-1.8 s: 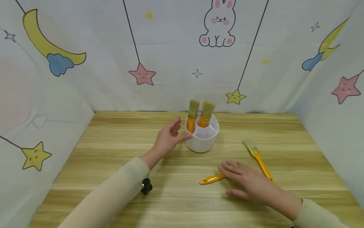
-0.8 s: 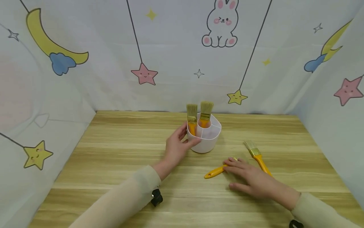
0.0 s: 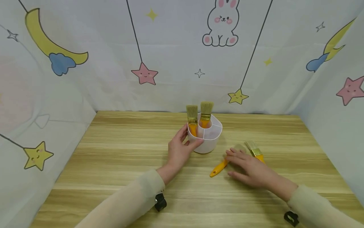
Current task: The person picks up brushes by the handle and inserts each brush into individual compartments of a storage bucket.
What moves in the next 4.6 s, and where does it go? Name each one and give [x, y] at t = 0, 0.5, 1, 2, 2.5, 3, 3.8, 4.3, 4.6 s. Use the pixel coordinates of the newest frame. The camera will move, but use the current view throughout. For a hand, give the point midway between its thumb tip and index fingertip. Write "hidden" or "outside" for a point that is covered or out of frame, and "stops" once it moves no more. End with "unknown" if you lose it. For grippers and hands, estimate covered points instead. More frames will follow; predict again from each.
orange-handled paintbrush: [225, 163] [227, 160] [225, 162] [226, 164] [230, 163] [231, 162] [234, 162] stops
right hand: [223, 164] [227, 162] [224, 160] [219, 162] [222, 161] [223, 158] [226, 156] [227, 158] [227, 159]

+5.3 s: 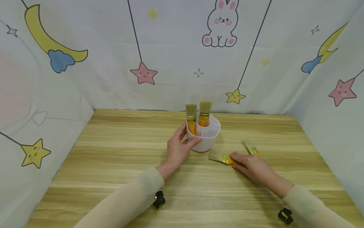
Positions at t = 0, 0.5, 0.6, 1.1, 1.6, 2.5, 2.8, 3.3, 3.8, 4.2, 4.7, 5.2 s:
orange-handled paintbrush: [233, 161] [233, 161] [233, 161] [231, 161] [233, 158] [223, 131] [216, 121] [207, 116] [206, 120] [209, 125] [210, 128] [206, 131]
right hand: [227, 161] [227, 159] [227, 159] [227, 159] [228, 157] [220, 131] [212, 121] [203, 116] [203, 121] [206, 126] [206, 129] [203, 132]

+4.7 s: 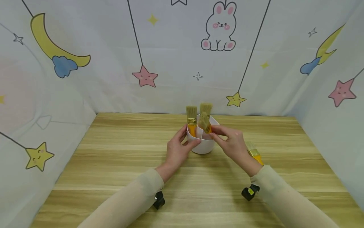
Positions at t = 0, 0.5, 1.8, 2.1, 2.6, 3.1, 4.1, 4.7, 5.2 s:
right hand: [206, 131] [203, 134] [220, 133] [226, 134] [237, 140] [245, 149] [249, 156] [247, 157] [240, 160]

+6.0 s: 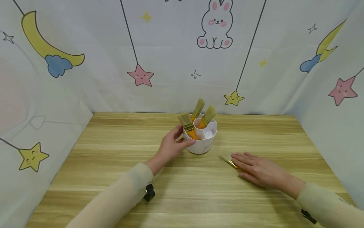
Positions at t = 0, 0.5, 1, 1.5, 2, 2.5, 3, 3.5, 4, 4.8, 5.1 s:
orange-handled paintbrush: [240, 168] [242, 167] [241, 167] [241, 167] [239, 167] [238, 166] [239, 163] [240, 160] [239, 155] stops
right hand: [231, 166] [235, 161] [237, 164] [234, 166] [234, 165] [234, 163] [235, 162] [236, 159] [234, 155] stops

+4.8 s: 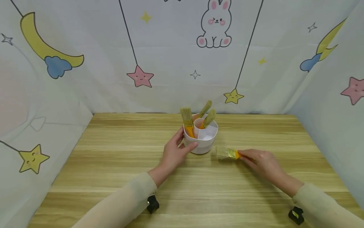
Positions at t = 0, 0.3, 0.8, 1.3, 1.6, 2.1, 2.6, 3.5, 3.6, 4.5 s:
orange-handled paintbrush: [239, 155] [239, 155] [238, 156] [237, 156] [237, 155] [236, 154] [236, 154] [232, 148] [231, 146] [210, 134]
right hand: [235, 155] [235, 155] [234, 156] [233, 156] [233, 155] [232, 153] [231, 153] [229, 148] [227, 147] [207, 134]

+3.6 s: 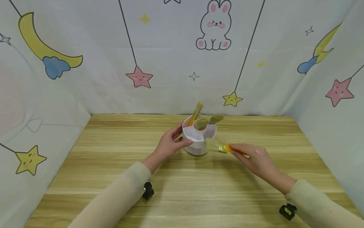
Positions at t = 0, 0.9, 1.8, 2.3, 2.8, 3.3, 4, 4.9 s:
orange-handled paintbrush: [230, 148] [209, 136] [196, 123] [196, 123] [201, 126] [203, 130] [202, 133] [204, 136]
right hand: [225, 148] [206, 136] [193, 123] [193, 124] [198, 127] [200, 131] [199, 135] [200, 136]

